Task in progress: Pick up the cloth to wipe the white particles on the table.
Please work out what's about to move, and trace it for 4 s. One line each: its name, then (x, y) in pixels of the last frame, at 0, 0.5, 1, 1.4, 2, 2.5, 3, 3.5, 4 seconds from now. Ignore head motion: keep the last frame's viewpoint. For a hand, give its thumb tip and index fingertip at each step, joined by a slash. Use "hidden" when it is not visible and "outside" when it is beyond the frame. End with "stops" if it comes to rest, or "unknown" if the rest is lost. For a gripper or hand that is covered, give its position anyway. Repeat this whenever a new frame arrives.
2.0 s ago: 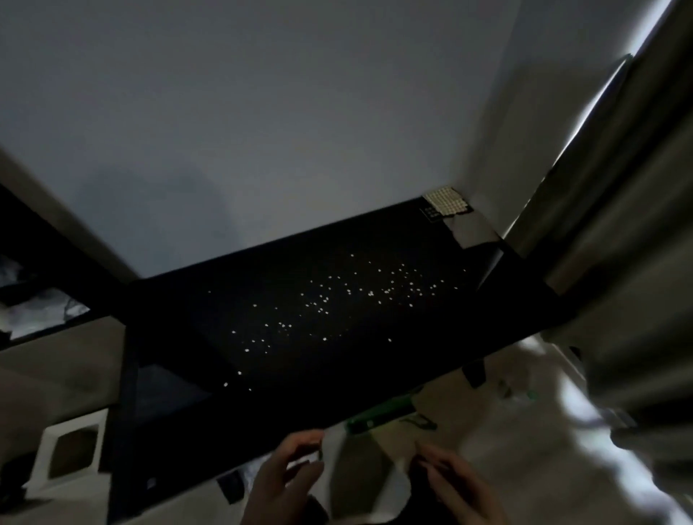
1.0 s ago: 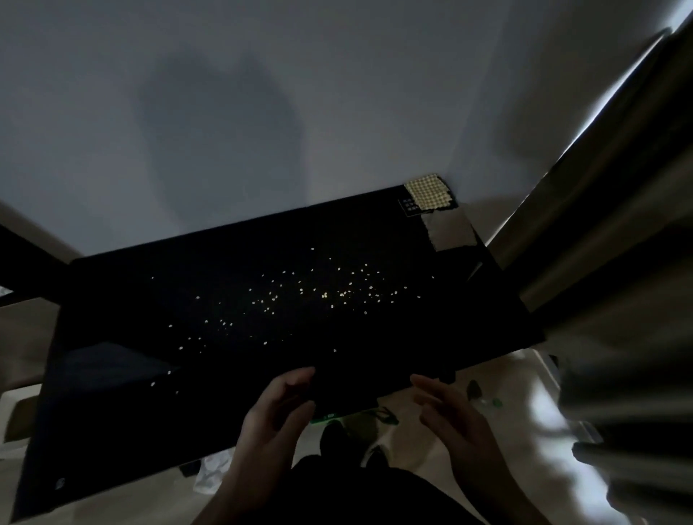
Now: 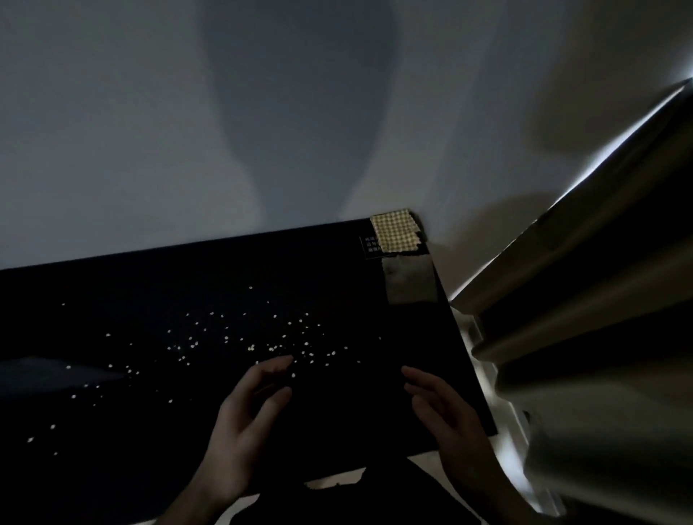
grey cloth: (410, 278) (410, 278) (405, 272) (393, 299) (263, 432) (186, 509) outside outside outside
left hand: (288, 391)/(296, 366) (343, 326)/(344, 311) (312, 359)/(313, 342) (276, 385)/(278, 367) (90, 463)/(112, 432) outside outside outside outside
right hand: (407, 395)/(401, 373) (433, 298)/(429, 280) (388, 292)/(406, 265) (400, 305)/(399, 294) (242, 439)/(285, 407) outside/(200, 487) outside/(87, 510) outside outside

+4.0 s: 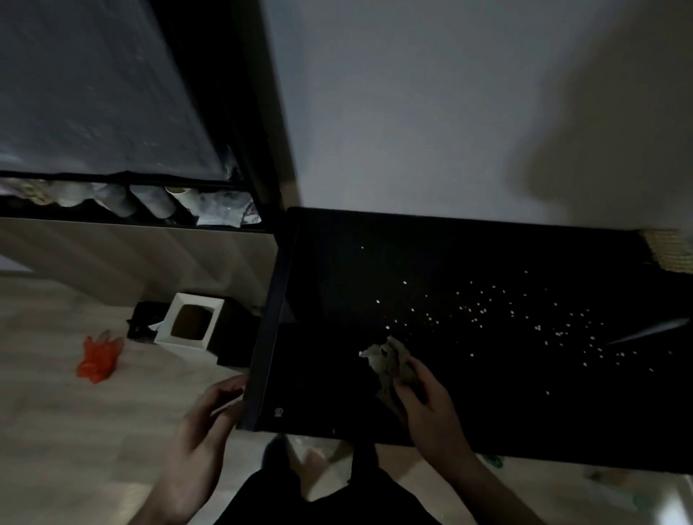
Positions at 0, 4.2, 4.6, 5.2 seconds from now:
grey cloth: (389, 369) hidden (399, 357) (361, 357)
black square bin: (237, 334) (245, 489) (297, 497) (348, 491)
left hand: (241, 403)/(258, 382) (186, 512)/(182, 509) outside/(237, 522) (302, 502)/(298, 509)

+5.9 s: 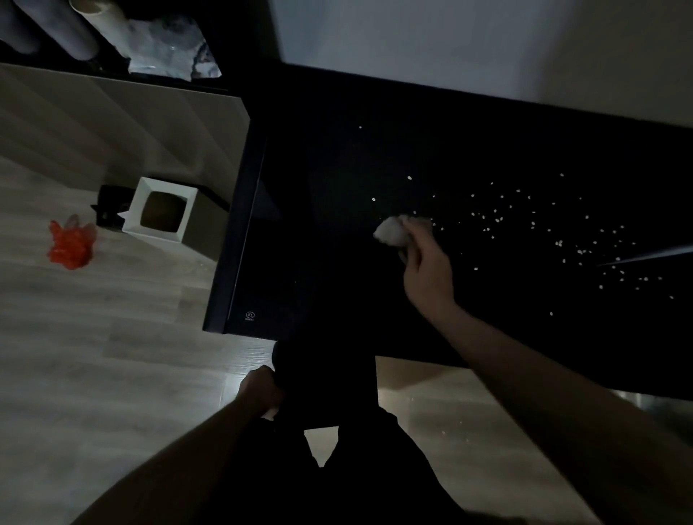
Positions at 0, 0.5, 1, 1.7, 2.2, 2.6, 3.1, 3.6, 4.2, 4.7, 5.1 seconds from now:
grey cloth: (394, 233) (384, 239) (320, 332) (411, 168) (310, 329) (343, 253) (381, 108) (300, 228) (365, 225) (379, 184) (332, 342)
black square bin: (327, 384) (328, 386) (318, 386) (315, 383) (305, 383) (304, 382) (298, 374) (303, 373) (319, 385) (328, 381) (331, 391)
left hand: (280, 389)/(274, 395) (278, 393)/(272, 399) (275, 393)/(269, 398) (267, 391)/(260, 396) (259, 390)/(255, 398) (257, 391)/(250, 398) (248, 388)/(242, 398) (255, 388)/(252, 398) (271, 399)/(264, 407) (279, 400)/(276, 406) (287, 393)/(281, 399)
right hand: (413, 244)/(405, 223) (383, 265)/(377, 234) (341, 341)/(328, 316) (399, 195)/(402, 165) (320, 355)/(298, 332) (365, 264)/(350, 244) (386, 126)/(391, 98) (313, 251)/(292, 235) (388, 235)/(371, 216) (380, 206)/(377, 176) (346, 362)/(326, 332)

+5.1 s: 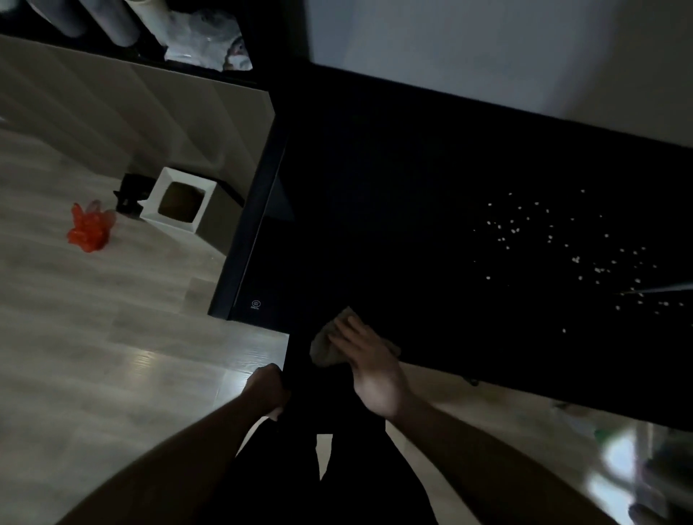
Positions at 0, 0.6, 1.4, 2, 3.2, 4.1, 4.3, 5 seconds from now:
grey cloth: (336, 338) (472, 305) (460, 300) (514, 245) (444, 352) (435, 349) (424, 383) (620, 208)
black square bin: (330, 390) (343, 390) (405, 389) (427, 400) (417, 416) (407, 415) (406, 416) (453, 419)
left hand: (286, 387)/(278, 392) (291, 403)/(287, 397) (362, 405)/(356, 412) (383, 403)/(367, 394) (372, 417)/(364, 420) (364, 413)/(355, 413) (365, 412)/(353, 409) (399, 421)/(396, 430)
right hand: (349, 360)/(330, 328) (481, 326)/(488, 297) (472, 323)/(460, 289) (539, 274)/(523, 236) (468, 368)/(449, 340) (453, 375)/(438, 343) (446, 399)/(430, 373) (639, 227)/(631, 202)

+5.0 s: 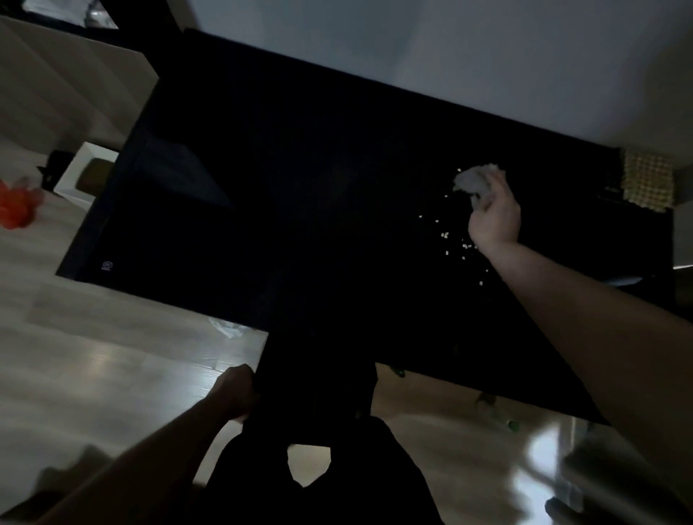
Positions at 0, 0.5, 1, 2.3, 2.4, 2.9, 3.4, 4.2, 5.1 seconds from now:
grey cloth: (475, 182) (453, 166) (362, 312) (396, 339) (372, 368) (516, 214) (422, 270) (470, 268) (533, 322)
black square bin: (312, 391) (335, 390) (351, 394) (362, 400) (362, 400) (369, 403) (375, 395) (370, 405) (412, 414)
left hand: (255, 391)/(246, 398) (280, 397)/(280, 403) (302, 396)/(298, 400) (315, 396)/(312, 400) (315, 400)/(312, 406) (320, 404)/(317, 410) (327, 401)/(324, 407) (323, 400)/(318, 404) (366, 426)/(362, 434)
right hand: (489, 200)/(486, 177) (451, 186)/(454, 162) (377, 326)/(361, 303) (408, 358)/(400, 328) (387, 387)/(373, 357) (521, 236)/(523, 211) (434, 291)/(421, 267) (478, 284)/(475, 258) (553, 351)/(542, 318)

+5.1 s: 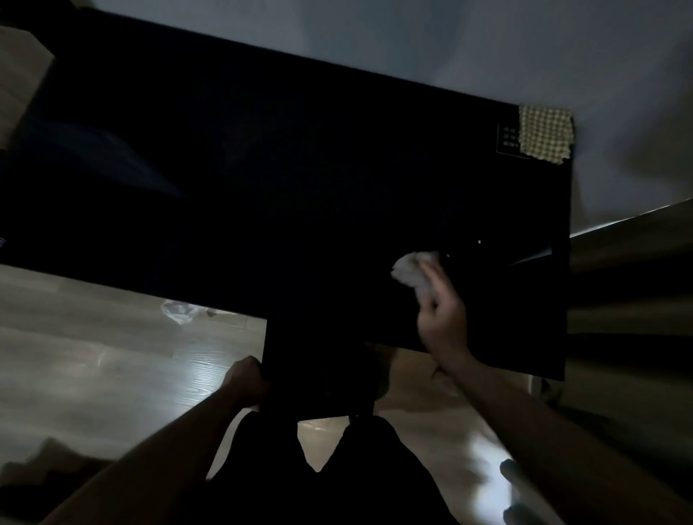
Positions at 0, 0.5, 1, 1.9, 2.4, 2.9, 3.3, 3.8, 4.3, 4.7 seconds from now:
grey cloth: (415, 271) (476, 233) (367, 359) (425, 304) (453, 282) (449, 204) (397, 349) (517, 313) (293, 383) (248, 367)
black square bin: (314, 370) (357, 378) (362, 386) (376, 388) (375, 386) (371, 382) (372, 383) (371, 384) (305, 395) (179, 425)
left hand: (267, 384)/(260, 390) (310, 388)/(306, 390) (319, 395)/(311, 394) (331, 399)/(323, 402) (333, 395)/(326, 402) (323, 395)/(320, 397) (332, 400)/(322, 396) (328, 396)/(321, 404) (262, 412)/(254, 418) (116, 456)/(113, 462)
right hand: (431, 297)/(423, 266) (472, 257)/(477, 230) (389, 365)/(366, 348) (441, 331)/(426, 301) (474, 303)/(459, 275) (452, 224)/(446, 199) (421, 356)/(391, 344) (528, 340)/(521, 310) (319, 396)/(290, 374) (267, 385)/(251, 357)

